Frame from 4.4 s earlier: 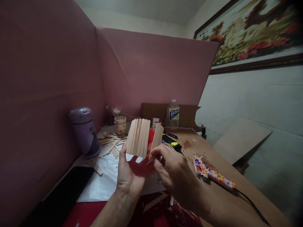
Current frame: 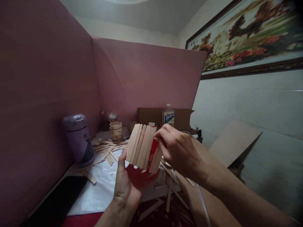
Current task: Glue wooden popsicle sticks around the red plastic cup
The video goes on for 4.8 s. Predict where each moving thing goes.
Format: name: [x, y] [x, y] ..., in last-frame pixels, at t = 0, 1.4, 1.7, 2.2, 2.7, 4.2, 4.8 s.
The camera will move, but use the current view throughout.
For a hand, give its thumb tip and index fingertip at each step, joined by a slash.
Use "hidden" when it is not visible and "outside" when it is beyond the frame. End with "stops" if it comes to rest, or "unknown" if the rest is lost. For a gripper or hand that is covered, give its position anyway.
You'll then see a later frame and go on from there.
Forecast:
left hand: [130, 149]/[142, 148] [128, 149]/[140, 146] [127, 150]/[135, 143] [127, 150]/[138, 146] [128, 150]/[139, 146] [131, 150]/[143, 147] [130, 150]/[143, 148]
right hand: [159, 138]/[158, 141] [158, 141]/[157, 141] [158, 141]/[157, 142] [157, 165]/[154, 167] [158, 137]/[154, 140] [164, 142]/[160, 143] [160, 144]/[157, 143]

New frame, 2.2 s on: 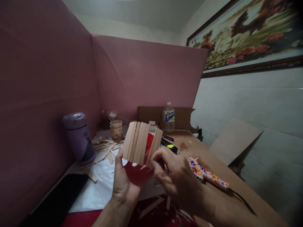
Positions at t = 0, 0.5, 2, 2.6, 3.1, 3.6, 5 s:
left hand: [127, 148]/[137, 145] [128, 148]/[139, 144] [131, 148]/[143, 145] [130, 148]/[143, 146] [129, 149]/[141, 147] [130, 149]/[143, 147] [128, 149]/[134, 144]
right hand: [157, 163]/[154, 165] [158, 136]/[154, 138] [164, 140]/[160, 141] [160, 142]/[157, 141] [156, 158]/[154, 160] [160, 150]/[156, 147] [155, 160]/[153, 167]

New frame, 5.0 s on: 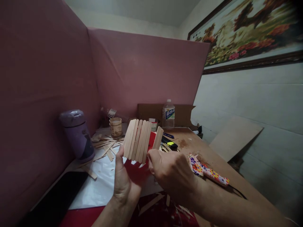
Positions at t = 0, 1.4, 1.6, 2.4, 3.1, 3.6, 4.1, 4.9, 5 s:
left hand: [127, 147]/[134, 142] [127, 145]/[138, 142] [126, 146]/[138, 143] [128, 146]/[135, 141] [127, 146]/[142, 146] [128, 147]/[137, 142] [128, 146]/[142, 146] stops
right hand: [155, 157]/[152, 165] [159, 142]/[156, 146] [152, 164]/[150, 168] [154, 154]/[151, 161] [163, 148]/[160, 152] [156, 158]/[154, 164] [166, 139]/[164, 144] [175, 143]/[170, 144] [188, 148]/[182, 148]

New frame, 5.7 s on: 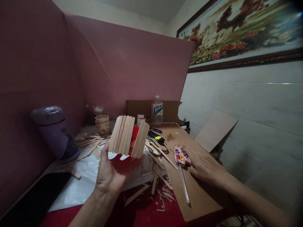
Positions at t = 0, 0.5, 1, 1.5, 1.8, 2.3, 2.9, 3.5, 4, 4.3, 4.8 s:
red plastic cup covered with popsicle sticks: [127, 141] [131, 143] [136, 145] [136, 145] [137, 145] [137, 146] [137, 146] [136, 146] [134, 144] stops
floral-patterned hot glue gun: [181, 157] [190, 147] [157, 157] [151, 157] [151, 156] [151, 157] [149, 157] [159, 146] [179, 142] [182, 143] [179, 149]
left hand: [114, 142]/[125, 139] [117, 143]/[129, 142] [122, 146]/[137, 148] [122, 146]/[137, 149] [122, 146]/[138, 149] [122, 146]/[138, 149] [122, 146]/[139, 149] [122, 146]/[138, 150] [118, 144]/[134, 148] stops
right hand: [192, 163]/[182, 150] [189, 155]/[198, 164] [161, 172]/[174, 183] [159, 171]/[165, 183] [159, 171]/[164, 180] [156, 172]/[163, 180] [158, 172]/[155, 171] [164, 156]/[174, 171] [179, 145]/[181, 142] [178, 151]/[183, 150] [174, 160]/[176, 150]

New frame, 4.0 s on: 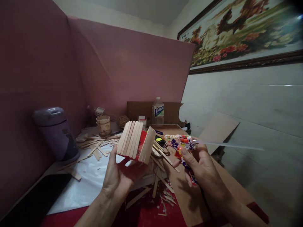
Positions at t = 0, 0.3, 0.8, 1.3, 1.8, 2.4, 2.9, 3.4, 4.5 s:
red plastic cup covered with popsicle sticks: [134, 145] [134, 145] [135, 145] [137, 146] [139, 148] [141, 149] stops
floral-patterned hot glue gun: [181, 144] [181, 145] [178, 151] [181, 154] [182, 153] [171, 162] [167, 162] [167, 161] [170, 158]
left hand: [119, 146]/[134, 149] [118, 145]/[134, 149] [120, 146]/[135, 150] [121, 145]/[135, 150] [123, 146]/[136, 151] [125, 147]/[139, 152] [126, 148]/[141, 152] stops
right hand: [181, 147]/[182, 144] [179, 153]/[185, 152] [176, 163]/[177, 153] [179, 166]/[183, 165] [175, 165]/[171, 175] [165, 174]/[172, 184] [162, 173]/[155, 174] [162, 173]/[156, 177] [164, 168]/[169, 180]

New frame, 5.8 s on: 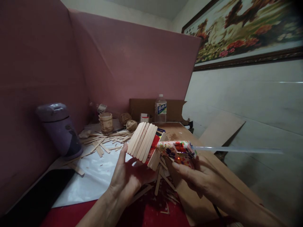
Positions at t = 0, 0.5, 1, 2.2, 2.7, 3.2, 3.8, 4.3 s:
red plastic cup covered with popsicle sticks: [145, 147] [146, 147] [146, 147] [146, 148] [146, 148] [146, 148] [146, 148] [139, 141]
floral-patterned hot glue gun: [178, 152] [180, 150] [181, 148] [183, 146] [183, 144] [184, 143] [185, 141] [191, 150]
left hand: [130, 145]/[144, 150] [131, 145]/[145, 150] [130, 144]/[143, 150] [131, 144]/[144, 150] [131, 145]/[144, 150] [132, 145]/[145, 150] [131, 145]/[145, 150] [122, 141]/[136, 144]
right hand: [173, 162]/[178, 179] [174, 159]/[172, 170] [175, 156]/[174, 169] [178, 154]/[181, 168] [178, 153]/[186, 170] [178, 152]/[184, 169] [177, 150]/[191, 169] [193, 154]/[189, 151]

